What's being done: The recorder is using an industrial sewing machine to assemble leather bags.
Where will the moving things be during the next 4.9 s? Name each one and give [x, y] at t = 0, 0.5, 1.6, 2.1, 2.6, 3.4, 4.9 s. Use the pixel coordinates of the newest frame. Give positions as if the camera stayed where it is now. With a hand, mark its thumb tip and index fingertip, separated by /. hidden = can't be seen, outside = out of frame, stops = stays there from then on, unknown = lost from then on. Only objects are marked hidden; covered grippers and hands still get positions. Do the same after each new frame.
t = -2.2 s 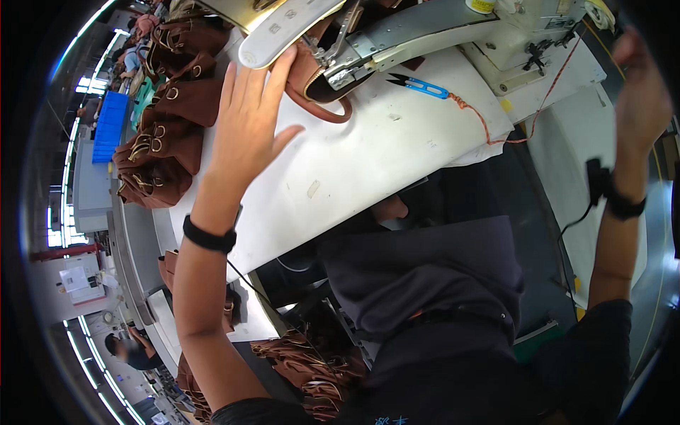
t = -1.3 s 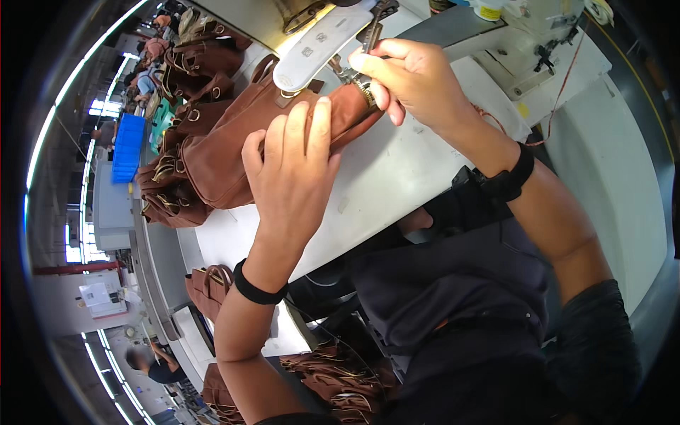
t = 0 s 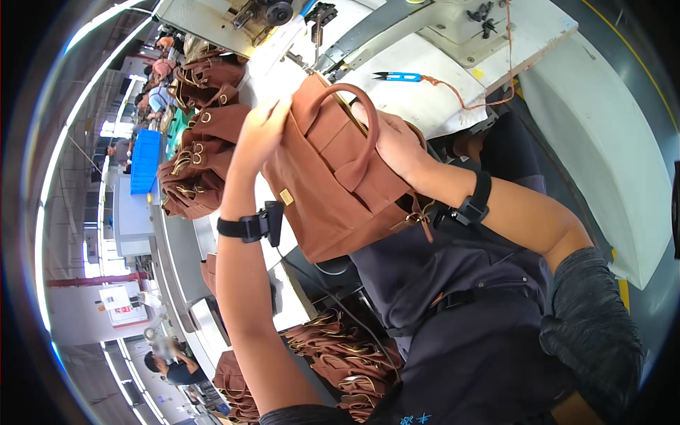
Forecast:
brown leather handbag: [331, 175] [336, 169] [339, 160] [337, 160] [336, 159] [361, 161] [325, 138]
left hand: [288, 104]/[290, 103] [298, 91]/[302, 90] [312, 87]/[306, 81] [319, 96]/[306, 80] [313, 92]/[304, 74] [351, 175]/[345, 149] [371, 191]/[370, 169]
right hand: [357, 105]/[339, 122] [324, 94]/[334, 105] [333, 102]/[335, 103] [346, 105]/[338, 102] [345, 98]/[335, 92] [392, 134]/[394, 146] [368, 150]/[375, 176]

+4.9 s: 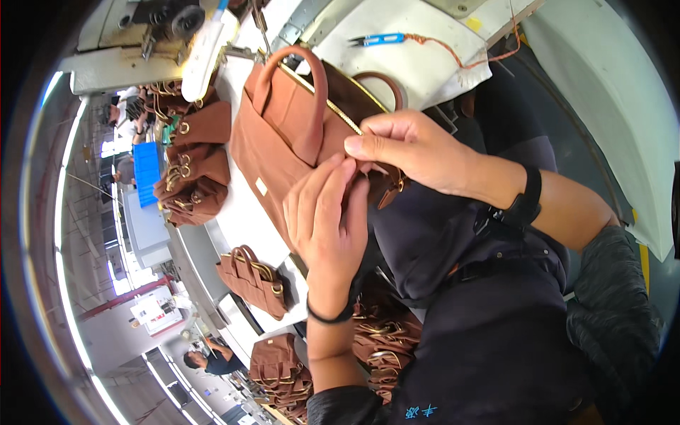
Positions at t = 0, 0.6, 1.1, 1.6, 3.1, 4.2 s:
brown leather handbag: [292, 138] [300, 148] [271, 130] [264, 121] [241, 116] [239, 112]
left hand: [360, 185]/[351, 165] [252, 174]/[234, 178] [365, 150]/[317, 108] [356, 133]/[312, 98] [315, 93]/[283, 71] [293, 91]/[281, 76]
right hand: [345, 143]/[361, 171] [352, 142]/[369, 169] [356, 141]/[372, 171] [348, 127]/[366, 154] [298, 81]/[315, 98] [291, 71]/[294, 88]

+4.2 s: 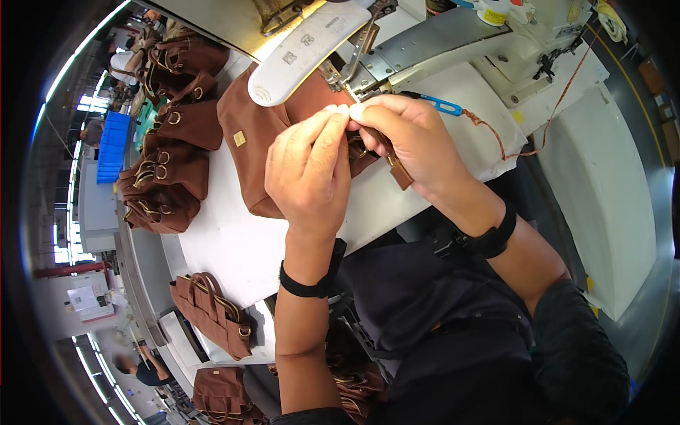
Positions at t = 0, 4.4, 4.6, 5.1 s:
brown leather handbag: [271, 133] [253, 113] [254, 118] [294, 142]
left hand: [343, 131]/[344, 111] [337, 103]/[333, 98] [333, 102]/[332, 95] [310, 84]/[316, 61]

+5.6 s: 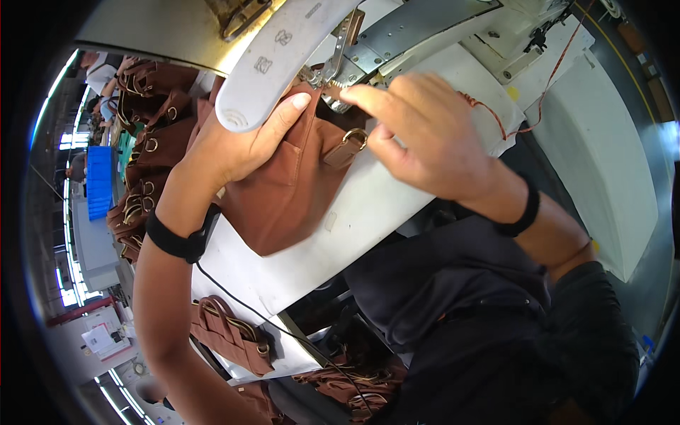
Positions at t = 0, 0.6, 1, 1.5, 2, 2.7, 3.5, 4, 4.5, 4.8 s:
brown leather handbag: [282, 170] [356, 213] [341, 213] [357, 218] [376, 217] [373, 192] [370, 187] stops
left hand: [296, 92]/[293, 86] [303, 112]/[321, 128] [289, 140]/[295, 131] [292, 137]/[297, 131] [322, 129]/[319, 131] [324, 107]/[323, 115] [331, 106]/[326, 118] [339, 105]/[312, 111] [327, 107]/[296, 121] [331, 103]/[298, 124]
right hand: [380, 120]/[347, 96] [375, 73]/[361, 59] [429, 110]/[425, 86] [362, 139]/[333, 138] [374, 124]/[343, 120] [368, 80]/[365, 65] [353, 66]/[359, 65] stops

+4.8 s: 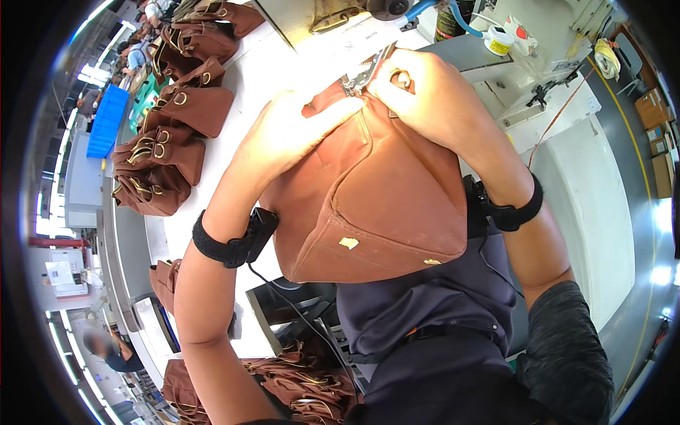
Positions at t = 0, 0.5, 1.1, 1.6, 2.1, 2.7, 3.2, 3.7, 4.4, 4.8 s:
brown leather handbag: [367, 186] [299, 155] [313, 139] [305, 145] [313, 142] [306, 140] [309, 132] [299, 143] [300, 136] [297, 127]
left hand: [352, 109]/[319, 119] [286, 102]/[288, 74] [355, 198]/[334, 112] [349, 91]/[323, 101] [351, 91]/[329, 106] [347, 122]/[330, 123] [355, 150]/[340, 134] [348, 148]/[344, 122] [353, 141]/[344, 110] [348, 122]/[331, 97]
right hand: [376, 85]/[384, 82] [359, 138]/[360, 138] [358, 157]/[384, 173] [363, 163]/[374, 183] [368, 169]/[380, 178] [398, 156]/[402, 132] [375, 137]/[357, 131] [362, 149]/[345, 126] [375, 135]/[353, 125] [366, 122]/[351, 122]

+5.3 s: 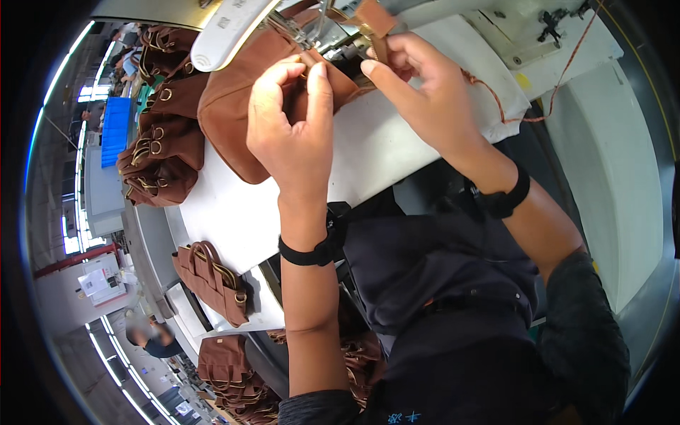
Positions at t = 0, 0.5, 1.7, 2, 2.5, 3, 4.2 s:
brown leather handbag: [260, 96] [264, 97] [277, 74] [267, 78] [270, 80] [259, 79] [251, 76]
left hand: [321, 70]/[300, 66] [311, 77]/[302, 73] [294, 53]/[293, 53] [305, 86]/[289, 62] [325, 116]/[321, 76] [314, 103]/[309, 59] [309, 103]/[312, 62]
right hand: [366, 66]/[366, 61] [339, 84]/[329, 87] [329, 59]/[328, 68] [351, 88]/[345, 83] [343, 75]/[325, 81] [338, 50]/[334, 73] [360, 68]/[328, 49]

